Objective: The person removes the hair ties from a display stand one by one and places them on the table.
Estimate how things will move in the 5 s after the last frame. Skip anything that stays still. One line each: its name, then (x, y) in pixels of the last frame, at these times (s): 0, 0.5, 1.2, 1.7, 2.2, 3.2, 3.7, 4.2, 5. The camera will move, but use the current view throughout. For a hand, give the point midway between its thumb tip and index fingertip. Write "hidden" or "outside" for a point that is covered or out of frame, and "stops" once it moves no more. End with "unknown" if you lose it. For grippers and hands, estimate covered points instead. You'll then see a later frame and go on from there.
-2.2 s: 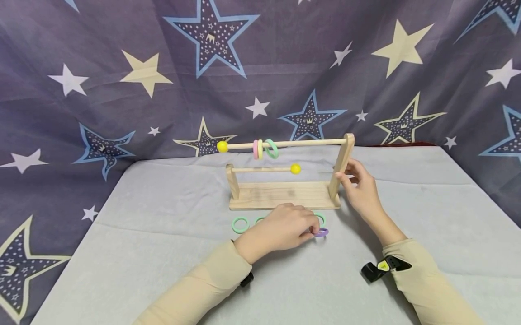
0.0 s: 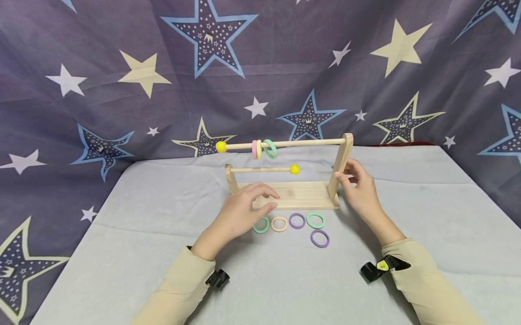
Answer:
pink hair tie: (254, 149) (254, 149) (254, 149) (255, 150) (252, 151) (231, 149) (225, 149) (222, 148) (210, 150)
left hand: (272, 201) (256, 177) (247, 159) (251, 158) (248, 157) (224, 155) (215, 154) (210, 153) (206, 158)

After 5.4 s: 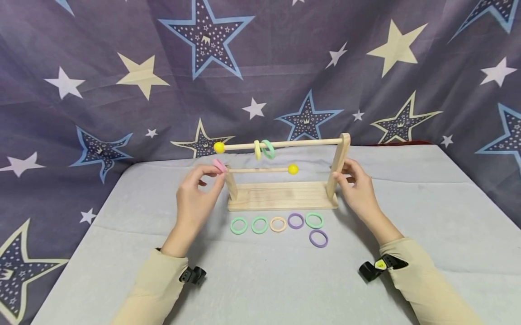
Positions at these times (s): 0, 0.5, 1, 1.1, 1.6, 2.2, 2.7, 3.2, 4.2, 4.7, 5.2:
pink hair tie: (220, 166) (246, 181) (261, 191) (263, 195) (281, 210) (293, 224) (297, 232) (299, 234) (301, 239) stops
left hand: (218, 173) (240, 190) (253, 199) (256, 201) (272, 214) (284, 229) (288, 236) (290, 238) (291, 234) (286, 214) (274, 187)

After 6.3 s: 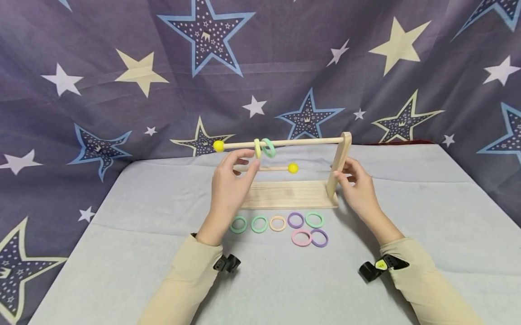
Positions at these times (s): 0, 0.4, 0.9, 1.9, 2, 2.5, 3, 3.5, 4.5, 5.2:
yellow hair tie: (257, 148) (258, 148) (257, 148) (245, 147) (243, 146) (235, 147) (226, 147) (220, 148) (211, 143) (255, 161)
left hand: (251, 156) (255, 156) (254, 154) (241, 153) (239, 152) (230, 151) (219, 150) (210, 149) (208, 149) (246, 170)

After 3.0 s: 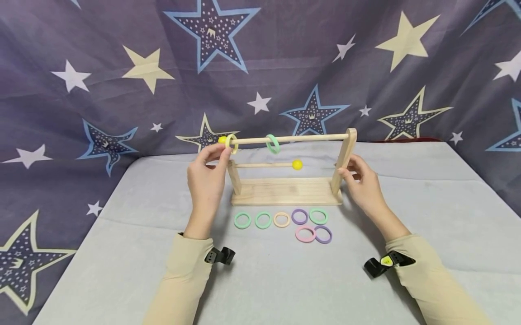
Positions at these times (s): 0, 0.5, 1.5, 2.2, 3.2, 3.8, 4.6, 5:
yellow hair tie: (231, 144) (225, 145) (216, 139) (259, 158) (288, 214) (285, 235) stops
left hand: (223, 146) (215, 145) (213, 145) (251, 166) (279, 218) (277, 236) stops

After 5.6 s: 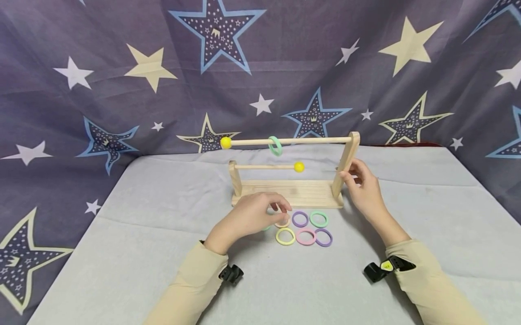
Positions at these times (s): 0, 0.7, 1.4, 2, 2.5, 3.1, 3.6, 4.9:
mint green hair tie: (275, 146) (275, 146) (275, 146) (275, 146) (276, 145) (276, 144) (273, 143) (245, 142)
left hand: (284, 214) (280, 191) (272, 173) (266, 160) (273, 152) (277, 152) (270, 151) (240, 149)

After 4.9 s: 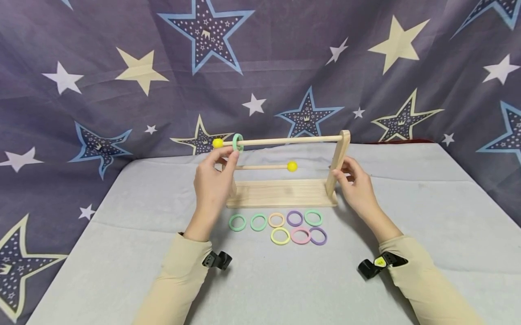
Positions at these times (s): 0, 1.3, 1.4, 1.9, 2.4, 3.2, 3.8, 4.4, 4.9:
mint green hair tie: (238, 143) (220, 143) (218, 144) (213, 146) (216, 156) (237, 178) (255, 206) (258, 222) (258, 237)
left hand: (232, 150) (213, 150) (212, 150) (208, 153) (213, 163) (232, 186) (247, 212) (250, 225) (250, 243)

